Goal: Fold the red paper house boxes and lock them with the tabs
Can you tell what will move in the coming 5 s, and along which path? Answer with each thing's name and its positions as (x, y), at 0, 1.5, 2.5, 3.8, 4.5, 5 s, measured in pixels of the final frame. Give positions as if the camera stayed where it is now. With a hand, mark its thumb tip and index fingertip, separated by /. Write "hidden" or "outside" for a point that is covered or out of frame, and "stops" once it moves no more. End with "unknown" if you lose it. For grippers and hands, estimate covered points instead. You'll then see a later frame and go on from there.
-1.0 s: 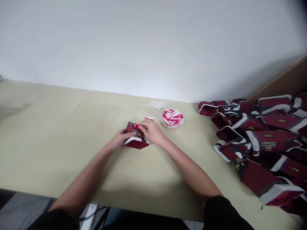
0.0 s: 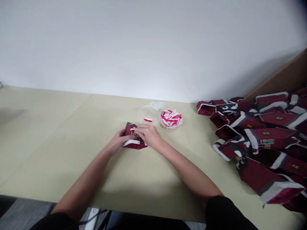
red paper house box: hidden (304, 129) hidden (125, 131) (130, 135) (130, 135)
red and white striped tab: (148, 119) (148, 119) (148, 119) hidden (140, 132) (138, 135)
right hand: (135, 131)/(132, 131) (293, 125)/(294, 123) unknown

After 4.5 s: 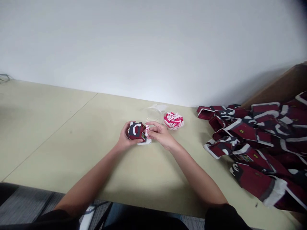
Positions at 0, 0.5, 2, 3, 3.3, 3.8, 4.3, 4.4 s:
red paper house box: (138, 132) (137, 132) (130, 127) (78, 118) hidden hidden hidden hidden
red paper house box: (258, 183) (258, 183) (258, 183) (258, 183) (258, 183) (258, 179) (228, 169) (212, 161)
clear plastic bowl: (153, 116) (153, 116) (153, 119) (120, 105) stops
left hand: (143, 141)/(135, 123) (144, 142)/(136, 125) (135, 132)/(127, 119) (117, 121)/(97, 111) (121, 123)/(112, 113) (127, 125)/(118, 115) (149, 143)/(144, 131) (162, 153)/(157, 137)
right hand: (145, 133)/(145, 125) (143, 135)/(141, 128) (151, 129)/(151, 126) (143, 115)/(144, 113) (193, 141)/(193, 136) (253, 178)/(279, 177) (227, 171)/(249, 165) (204, 165)/(225, 155)

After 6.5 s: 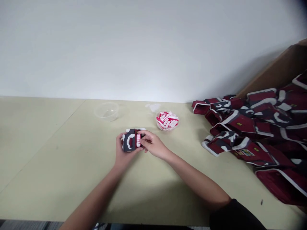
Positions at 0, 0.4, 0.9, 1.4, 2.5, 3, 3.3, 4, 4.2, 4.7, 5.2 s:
red paper house box: (132, 141) (132, 140) (132, 140) (132, 140) (134, 142) (136, 142) (102, 132) (38, 135) (38, 135) hidden hidden
red paper house box: (218, 143) (218, 143) (218, 143) (218, 143) (218, 143) (218, 143) (218, 143) (191, 144) (153, 151) (133, 144) (139, 141)
left hand: (141, 148)/(126, 135) (142, 148)/(127, 135) (142, 148)/(126, 135) (142, 147)/(127, 135) (143, 149)/(130, 136) (142, 147)/(130, 132) (108, 130)/(92, 123) (124, 131)/(105, 117) (146, 150)/(138, 126) (134, 144)/(128, 129) (142, 151)/(133, 132)
right hand: (139, 142)/(136, 134) (139, 142)/(136, 135) (138, 142)/(136, 135) (139, 142)/(135, 135) (138, 143)/(135, 139) (138, 142)/(136, 137) (167, 143)/(166, 132) (198, 139)/(200, 129) (181, 136)/(179, 126) (176, 119)/(174, 117) (157, 142)/(158, 141)

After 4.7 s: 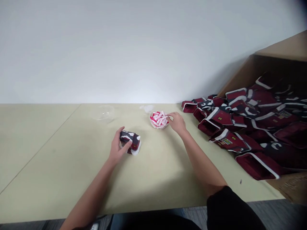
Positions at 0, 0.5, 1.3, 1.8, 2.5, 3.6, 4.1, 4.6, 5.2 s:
red paper house box: (130, 142) (135, 139) (137, 133) (139, 134) (140, 134) (141, 136) (139, 137) (140, 138) (118, 131)
red and white striped tab: hidden (151, 135) (144, 134) (145, 134) (145, 135) (145, 139) (142, 136) (142, 137) hidden
left hand: (131, 141)/(124, 128) (138, 147)/(129, 131) (141, 134)/(136, 126) (142, 137)/(137, 129) (145, 142)/(137, 128) (145, 142)/(139, 129) (144, 140)/(137, 131) (144, 141)/(138, 132) (122, 130)/(112, 125)
right hand: (168, 118)/(166, 116) (152, 138)/(152, 138) (140, 138)/(145, 136) (144, 138)/(146, 135) (143, 138)/(145, 132) (142, 141)/(145, 136) (145, 137)/(147, 129) (146, 136)/(144, 136) (148, 137)/(148, 136)

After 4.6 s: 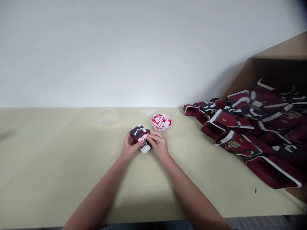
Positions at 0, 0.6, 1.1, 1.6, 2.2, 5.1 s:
red paper house box: (141, 137) (119, 131) (92, 134) (55, 137) hidden hidden
red paper house box: (238, 144) (238, 144) (238, 144) (240, 144) (196, 125) (136, 137)
left hand: (145, 141)/(139, 133) (124, 131)/(114, 126) unknown
right hand: (147, 137)/(145, 136) (149, 138)/(150, 137) (193, 125)/(194, 124) (219, 135)/(235, 134) (194, 130)/(194, 124) unknown

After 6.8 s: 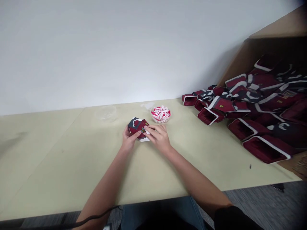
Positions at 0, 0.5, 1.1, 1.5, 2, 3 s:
red paper house box: (139, 128) (140, 129) (144, 130) stops
left hand: (141, 131)/(136, 123) (142, 132)/(137, 123) (147, 136)/(139, 122) stops

